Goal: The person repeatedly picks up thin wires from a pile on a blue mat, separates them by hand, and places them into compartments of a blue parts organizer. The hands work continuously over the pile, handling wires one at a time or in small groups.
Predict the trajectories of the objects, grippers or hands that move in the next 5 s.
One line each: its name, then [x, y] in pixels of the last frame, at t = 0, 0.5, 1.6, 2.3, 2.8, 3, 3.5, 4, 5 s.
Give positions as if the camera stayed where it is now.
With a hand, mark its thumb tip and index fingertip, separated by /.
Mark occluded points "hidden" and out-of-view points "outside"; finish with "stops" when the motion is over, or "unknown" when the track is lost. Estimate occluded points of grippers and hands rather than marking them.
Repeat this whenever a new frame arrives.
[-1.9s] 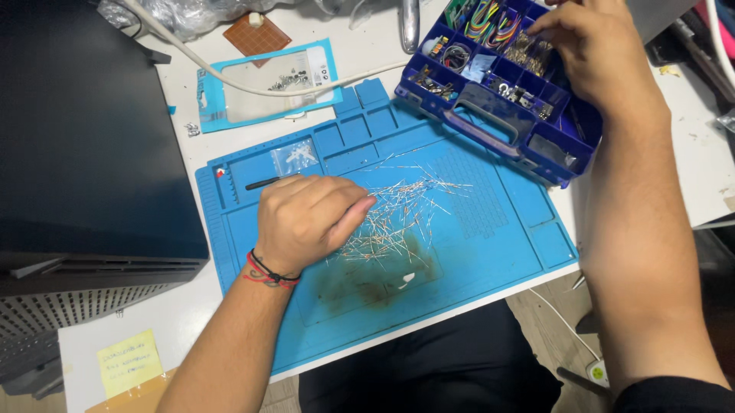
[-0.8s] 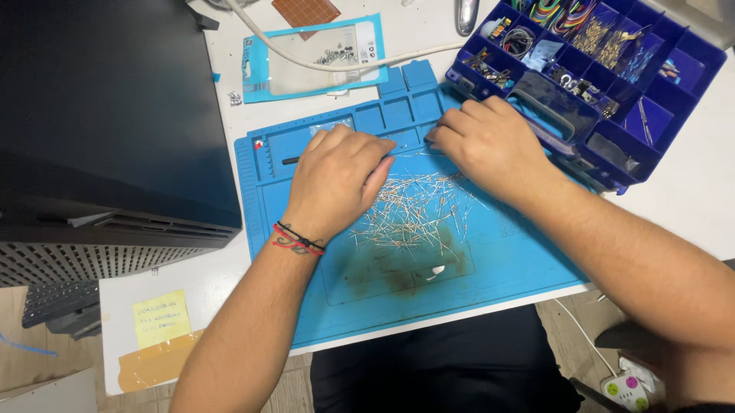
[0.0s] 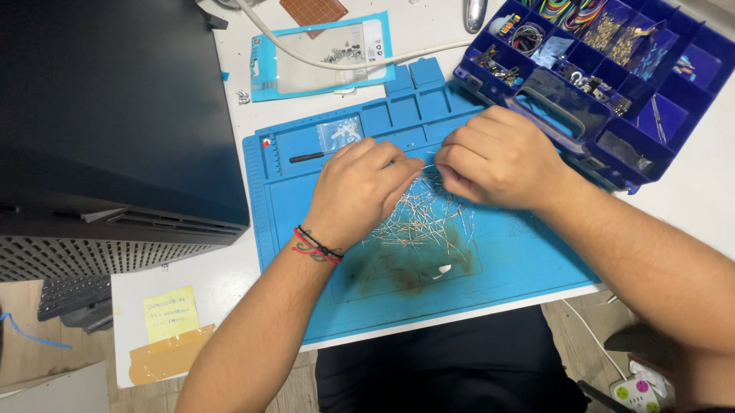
thin wire-lead resistor: [430, 166] [434, 171] [443, 176] [444, 173] [444, 173] [445, 171] [440, 171] [442, 170] [430, 167]
left hand: [415, 172]/[418, 167] [420, 173]/[424, 171] [431, 182]/[430, 177] [429, 174]/[428, 174] [435, 177]/[438, 176] [435, 176]/[438, 176] [430, 173]/[432, 171] [427, 173]/[430, 171] [423, 170]/[423, 164]
right hand: [435, 159]/[450, 162] [429, 170]/[440, 169] [434, 170]/[451, 176] [436, 172]/[450, 176] [440, 173]/[447, 173] [441, 168]/[447, 171] [444, 167]/[445, 165] [443, 168]/[444, 168] [429, 185]/[429, 131]

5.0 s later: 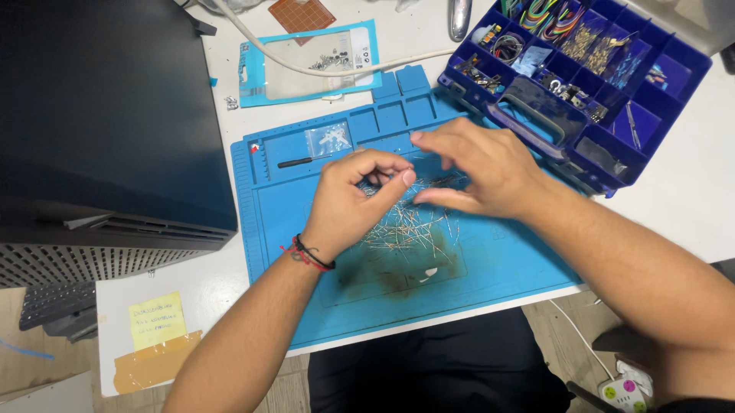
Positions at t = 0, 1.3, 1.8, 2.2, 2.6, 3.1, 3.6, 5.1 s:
thin wire-lead resistor: [445, 142] [445, 142] [445, 142] hidden hidden hidden hidden [426, 166]
right hand: [415, 190]/[415, 138] [578, 45]/outside [487, 122]/[485, 113] [468, 142]/[463, 145] [464, 135]/[462, 141] [461, 136]/[462, 144] [455, 137]/[460, 145] [439, 162]/[439, 161]

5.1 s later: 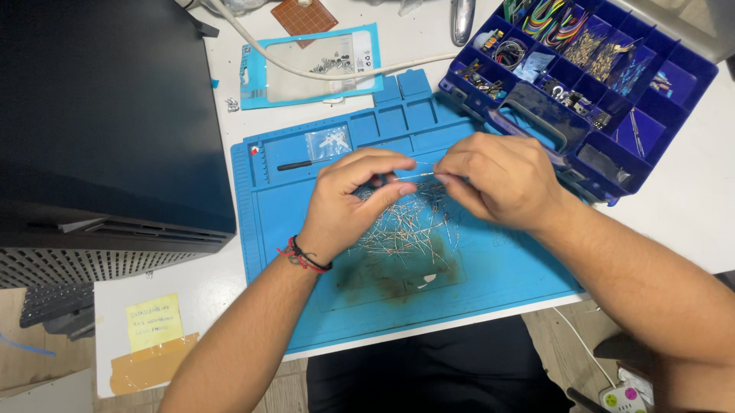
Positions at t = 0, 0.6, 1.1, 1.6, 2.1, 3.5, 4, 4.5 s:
thin wire-lead resistor: [431, 164] [431, 164] [431, 164] [431, 164] [430, 165] [417, 184] [422, 183] [424, 194]
left hand: [412, 184]/[415, 167] [409, 180]/[408, 166] [411, 184]/[410, 168] [414, 188]/[413, 177] [412, 188]/[415, 176] [409, 186]/[406, 183] [415, 188]/[417, 185] [417, 188]/[418, 193]
right hand: [438, 169]/[437, 168] [678, 1]/[664, 6] outside/[680, 10] [604, 44]/[606, 30] [441, 165]/[454, 165] [424, 180]/[429, 177] [429, 179]/[432, 179] [426, 192]/[428, 190]

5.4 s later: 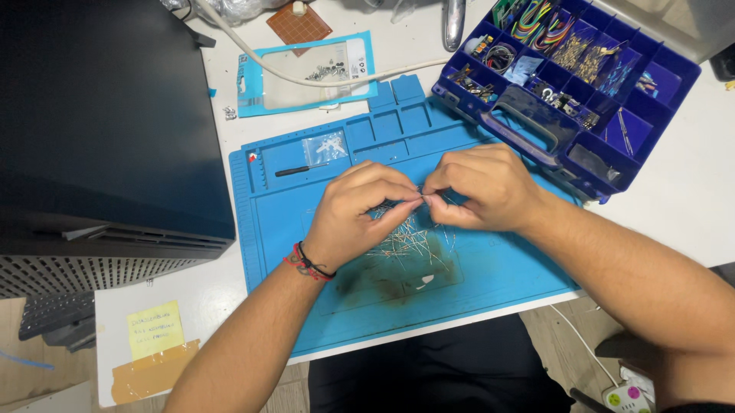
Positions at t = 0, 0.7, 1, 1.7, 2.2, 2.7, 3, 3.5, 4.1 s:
thin wire-lead resistor: [423, 196] [416, 192] [412, 193] [417, 179] hidden hidden hidden hidden hidden
left hand: [417, 199]/[421, 199] [409, 188]/[414, 190] [416, 197]/[419, 187] [407, 184]/[408, 179] [406, 186]/[399, 163] [402, 186]/[401, 172] [395, 181]/[403, 174] [367, 187]/[404, 174] [377, 182]/[408, 182]
right hand: [419, 191]/[426, 192] [421, 185]/[422, 188] [421, 184]/[420, 185] [426, 167]/[424, 169] [529, 88]/[505, 95] [660, 40]/[642, 27] [639, 42]/[629, 9] [473, 171]/[465, 156] [452, 188]/[455, 184]

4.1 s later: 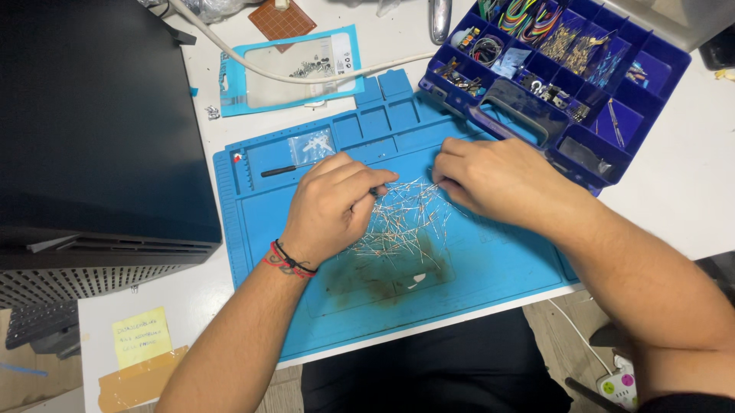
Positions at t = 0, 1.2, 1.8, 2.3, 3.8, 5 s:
left hand: [365, 179]/[397, 179] [392, 184]/[396, 186] [389, 185]/[396, 182] [399, 190]/[402, 183] stops
right hand: [443, 183]/[446, 179] [418, 191]/[418, 176] [421, 169]/[426, 169] [414, 181]/[423, 181] [409, 181]/[408, 180] [407, 187]/[414, 185]

